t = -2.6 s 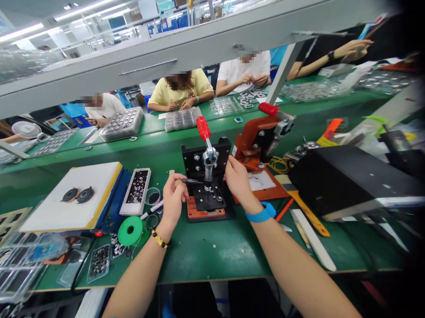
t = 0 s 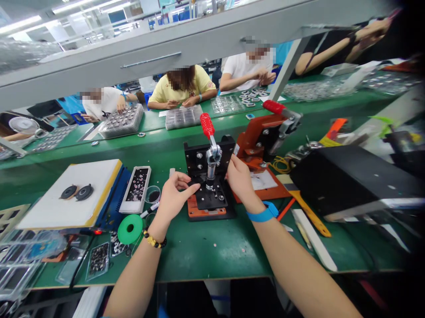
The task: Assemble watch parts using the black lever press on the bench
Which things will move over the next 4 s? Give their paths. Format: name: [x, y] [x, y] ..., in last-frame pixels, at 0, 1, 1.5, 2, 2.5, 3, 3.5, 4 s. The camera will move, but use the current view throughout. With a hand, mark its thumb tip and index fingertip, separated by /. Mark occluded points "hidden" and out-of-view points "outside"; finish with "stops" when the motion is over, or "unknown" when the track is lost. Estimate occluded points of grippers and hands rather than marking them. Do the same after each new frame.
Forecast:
left hand: [251, 186]/[241, 183] [249, 182]/[239, 187] [244, 180]/[237, 181] [247, 184]/[239, 182] [248, 184]/[237, 184] [244, 179]/[237, 189] [247, 179]/[242, 196] [247, 179]/[242, 195]

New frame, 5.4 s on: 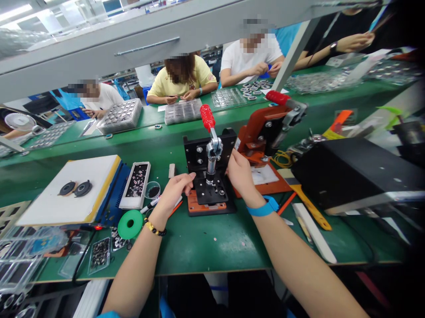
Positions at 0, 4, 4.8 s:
small dark flat watch part: [197, 175] hidden [205, 158]
right hand: [279, 154]/[274, 162] [275, 154]/[260, 162] [275, 152]/[261, 160]

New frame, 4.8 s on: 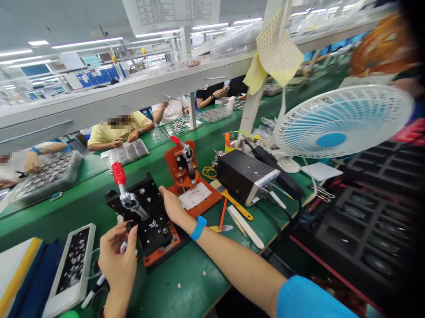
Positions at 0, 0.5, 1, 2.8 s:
small dark flat watch part: [130, 226] [105, 244] [121, 237] [141, 234]
left hand: [185, 228]/[174, 231] [176, 233]/[167, 230] [191, 229]/[182, 215] [201, 236]/[195, 233]

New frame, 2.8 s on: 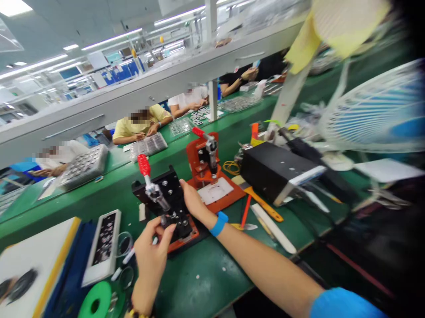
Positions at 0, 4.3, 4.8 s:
right hand: [229, 183]/[220, 191] [219, 194]/[223, 188] [229, 199]/[223, 192]

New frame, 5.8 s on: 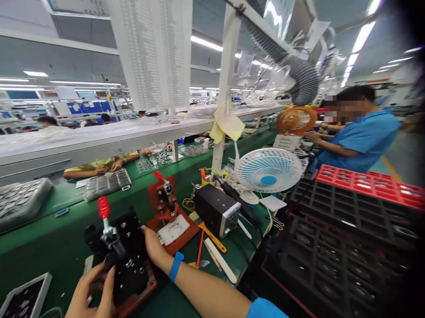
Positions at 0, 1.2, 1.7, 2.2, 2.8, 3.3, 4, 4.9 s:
small dark flat watch part: [110, 261] [69, 298] [69, 301] [75, 297] [73, 300] [76, 292] [74, 294] [76, 296]
left hand: [166, 268]/[156, 263] [167, 266]/[165, 270] [165, 267]/[163, 273] [164, 268]/[164, 274] [162, 266]/[165, 273] [167, 261]/[166, 266] stops

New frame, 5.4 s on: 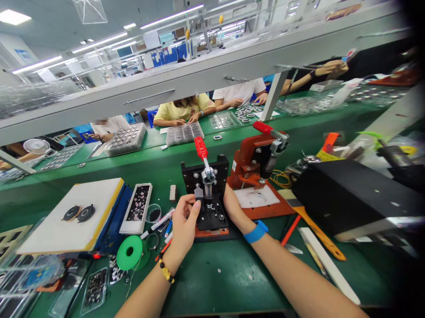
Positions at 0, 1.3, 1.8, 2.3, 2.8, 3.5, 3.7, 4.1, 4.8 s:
small dark flat watch part: [199, 194] [199, 195] [199, 194] [200, 196] [198, 191] [204, 203] [206, 205] [195, 191] [207, 203]
left hand: [250, 202]/[248, 201] [246, 203]/[247, 197] [244, 203]/[246, 201] [248, 204]/[247, 195] [243, 200]/[244, 197] [253, 208]/[251, 209] [256, 211]/[256, 213] [248, 208]/[249, 198] [254, 210]/[246, 203]

